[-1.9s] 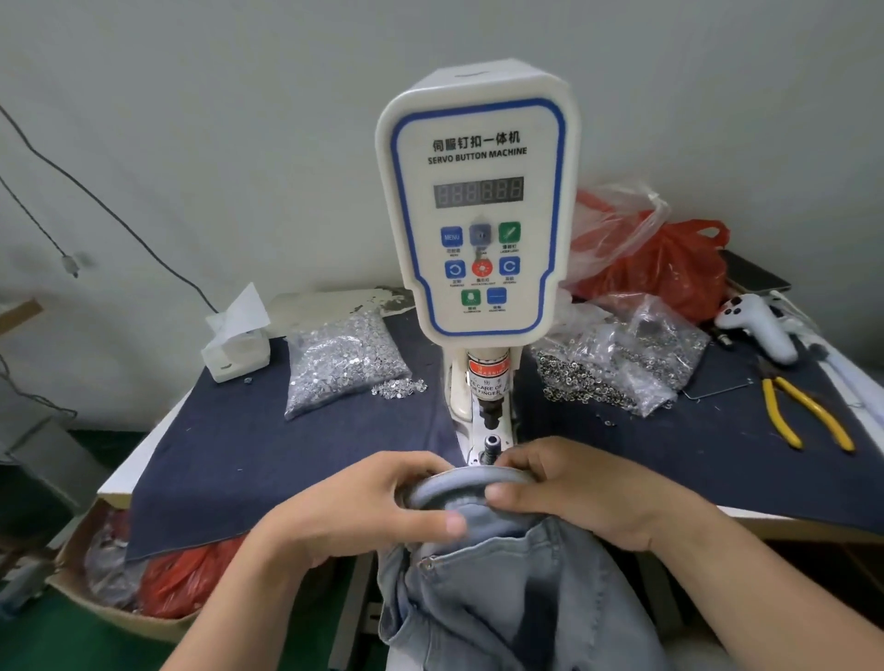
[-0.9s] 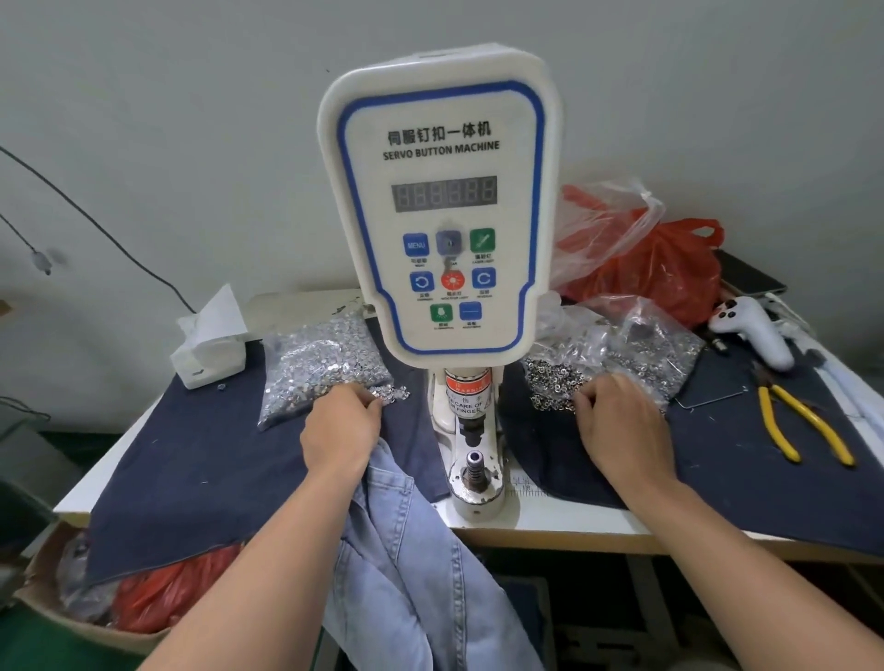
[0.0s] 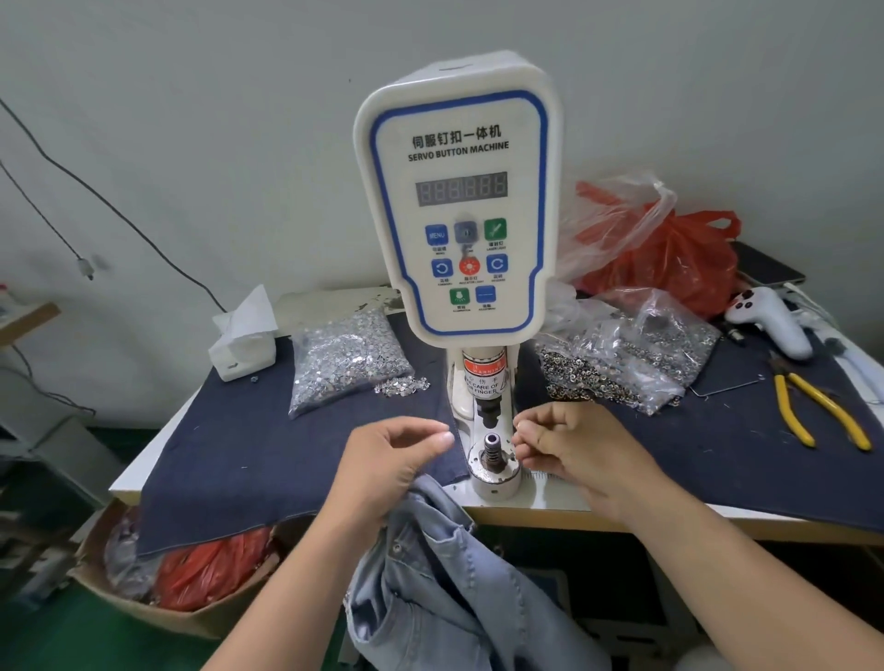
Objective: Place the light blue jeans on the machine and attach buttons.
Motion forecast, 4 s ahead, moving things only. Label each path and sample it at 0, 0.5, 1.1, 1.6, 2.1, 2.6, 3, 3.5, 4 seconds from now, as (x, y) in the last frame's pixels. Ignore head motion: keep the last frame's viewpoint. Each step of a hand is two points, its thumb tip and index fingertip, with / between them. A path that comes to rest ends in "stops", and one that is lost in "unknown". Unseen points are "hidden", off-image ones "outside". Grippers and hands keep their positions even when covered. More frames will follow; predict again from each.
light blue jeans: (449, 595) (460, 603) (463, 605) (463, 598) (466, 599) (460, 600) (470, 603) (524, 593) (523, 580)
small silver button cap: (512, 439) (498, 431) (496, 427) hidden hidden hidden hidden hidden hidden
left hand: (450, 436)/(448, 427) (481, 436)/(476, 438) (481, 430)/(483, 426) (486, 431)/(488, 432) (489, 432)/(489, 434) (454, 411)/(467, 415) (456, 396)/(468, 402) (448, 539)/(452, 531) (488, 494)/(486, 497)
right hand: (519, 429)/(513, 429) (491, 431)/(495, 441) (491, 427)/(486, 433) (539, 409)/(514, 421) (571, 417)/(548, 428) (572, 414)/(551, 429) (487, 562)/(494, 534) (522, 493)/(541, 485) (533, 475)/(541, 511)

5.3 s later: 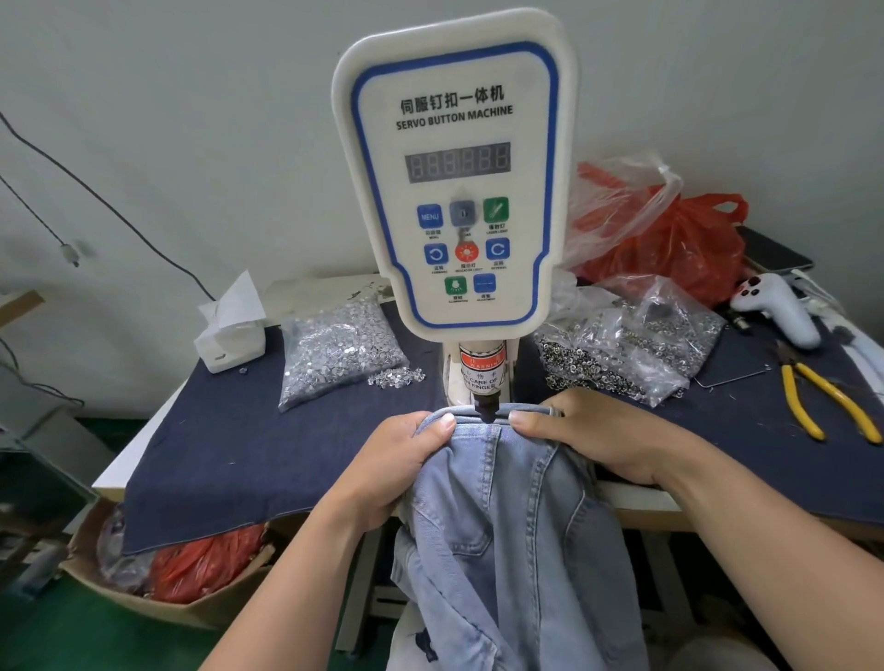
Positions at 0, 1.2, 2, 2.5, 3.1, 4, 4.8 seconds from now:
light blue jeans: (514, 546) (516, 556) (516, 550) (514, 549) (512, 546) (502, 583) (388, 529)
left hand: (451, 416)/(474, 419) (448, 428)/(457, 437) (453, 426)/(458, 436) (454, 428)/(457, 440) (461, 432)/(478, 433) (455, 507)/(456, 513) (356, 375)/(355, 430)
right hand: (505, 416)/(529, 448) (514, 426)/(516, 434) (515, 429)/(519, 447) (515, 431)/(520, 447) (526, 420)/(500, 418) (516, 491)/(512, 501) (601, 375)/(607, 371)

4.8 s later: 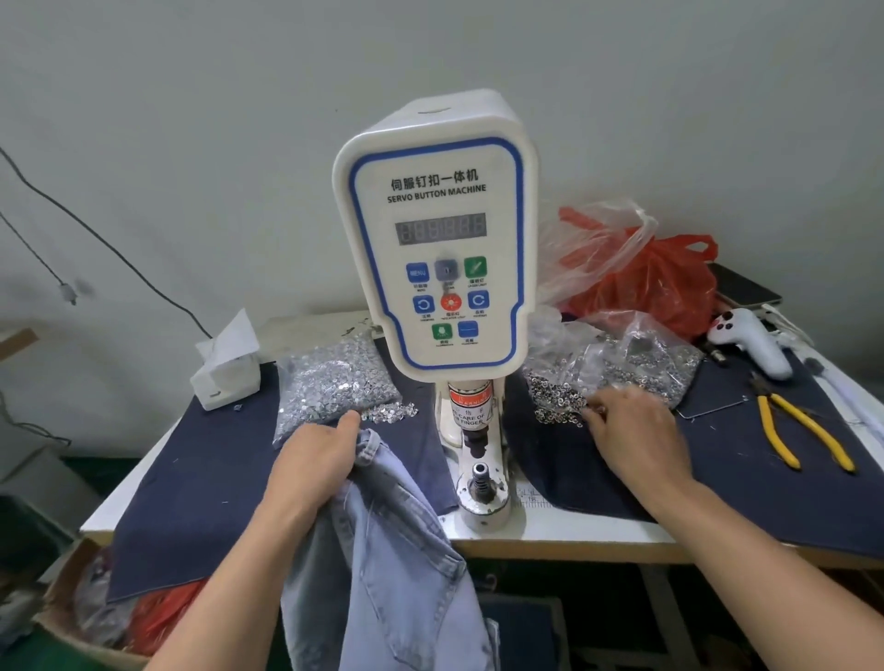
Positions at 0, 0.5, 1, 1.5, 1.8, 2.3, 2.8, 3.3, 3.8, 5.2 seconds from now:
light blue jeans: (380, 567) (400, 563) (401, 572) (396, 576) (390, 578) (400, 604) (434, 609) (443, 617) (419, 623) (517, 633)
left hand: (349, 411)/(347, 466) (377, 413)/(370, 418) (361, 417)/(369, 415) (353, 425)/(363, 417) (352, 428)/(358, 423) (400, 438)/(402, 438) (477, 458)/(480, 464) (477, 462)/(471, 471) (429, 448)/(436, 461) (438, 506)/(457, 506)
right hand: (586, 408)/(592, 404) (585, 410)/(593, 418) (574, 401)/(583, 407) (481, 457)/(481, 467) (477, 457)/(480, 465) (480, 455)/(478, 464) (563, 428)/(541, 442) (560, 431)/(537, 446) (536, 447)/(521, 456) (536, 581)/(529, 564)

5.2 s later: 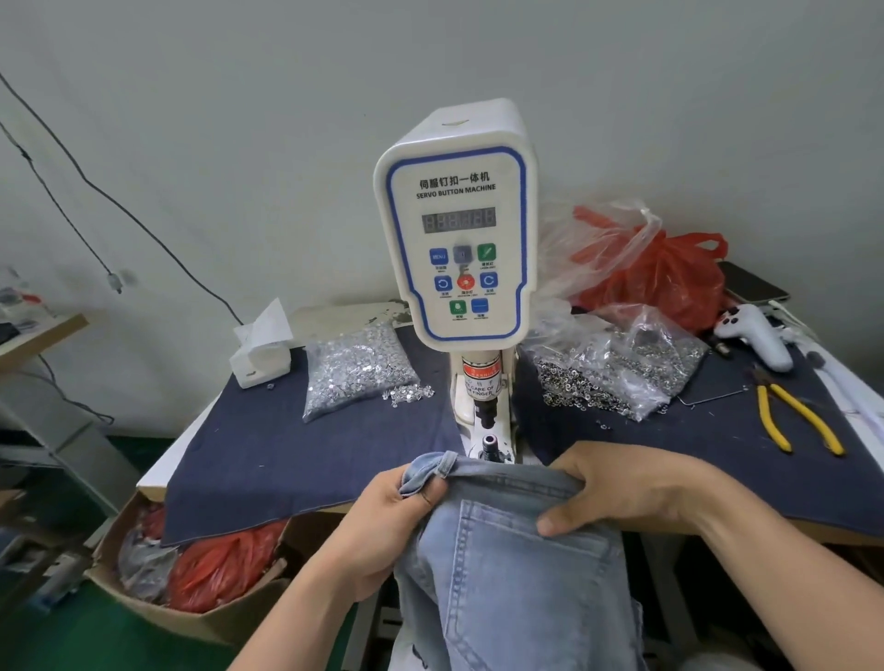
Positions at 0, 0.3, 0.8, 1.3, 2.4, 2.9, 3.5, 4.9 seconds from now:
light blue jeans: (518, 574) (516, 551) (536, 530) (535, 538) (533, 537) (535, 539) (524, 536) (397, 539)
left hand: (452, 465)/(468, 469) (451, 428)/(471, 447) (465, 405)/(480, 424) (468, 413)/(475, 439) (468, 419)/(458, 446) (470, 418)/(455, 448) (470, 433)/(492, 435) (393, 399)/(389, 403)
right hand: (536, 530)/(531, 520) (513, 443)/(510, 472) (519, 443)/(540, 465) (528, 432)/(544, 462) (535, 444)/(534, 458) (537, 445)/(535, 459) (527, 449)/(521, 461) (585, 397)/(593, 403)

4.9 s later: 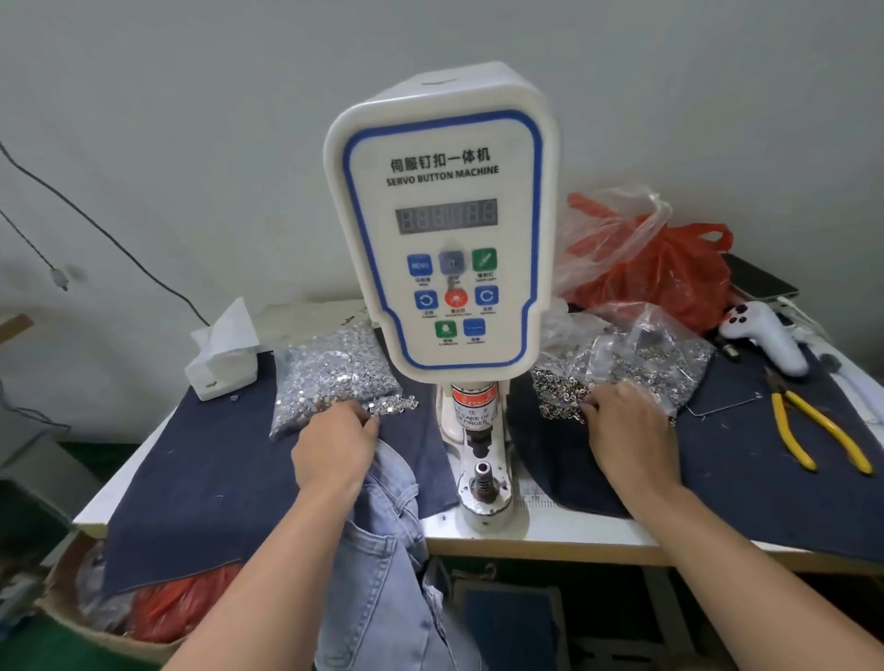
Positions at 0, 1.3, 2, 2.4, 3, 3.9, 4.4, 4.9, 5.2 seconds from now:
light blue jeans: (380, 574) (383, 580) (415, 593) (427, 607) (427, 609) (436, 615) (446, 618) stops
left hand: (373, 413)/(368, 417) (379, 412)/(382, 411) (437, 443)/(439, 439) (448, 454)/(455, 459) (454, 452)/(459, 459) (466, 456)/(471, 461) (479, 462)/(482, 468) (478, 457)/(477, 461) (475, 459)/(477, 450)
right hand: (588, 409)/(596, 416) (553, 422)/(553, 422) (492, 430)/(491, 454) (485, 443)/(481, 467) (487, 443)/(481, 467) (506, 442)/(487, 466) (578, 429)/(558, 450) stops

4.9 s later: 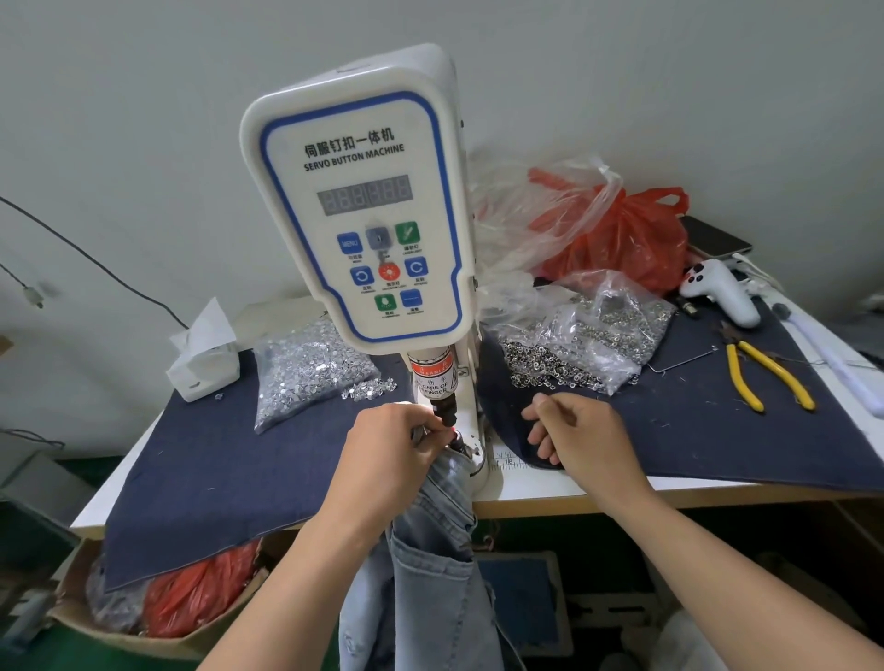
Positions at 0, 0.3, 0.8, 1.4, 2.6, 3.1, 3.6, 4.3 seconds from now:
light blue jeans: (425, 574) (424, 575) (413, 581) (446, 612) (480, 544) (487, 533) (484, 532) (482, 539)
left hand: (447, 426)/(447, 430) (444, 428)/(445, 420) (392, 413)/(411, 412) (444, 569)/(427, 560) (424, 427)/(445, 432) (425, 411)/(414, 446) (420, 406)/(404, 444) (421, 411)/(410, 448)
right hand: (540, 393)/(525, 416) (539, 392)/(525, 417) (430, 550)/(410, 460) (448, 491)/(454, 481) (475, 419)/(485, 458) (490, 423)/(533, 434) (480, 427)/(524, 434) (484, 431)/(526, 432)

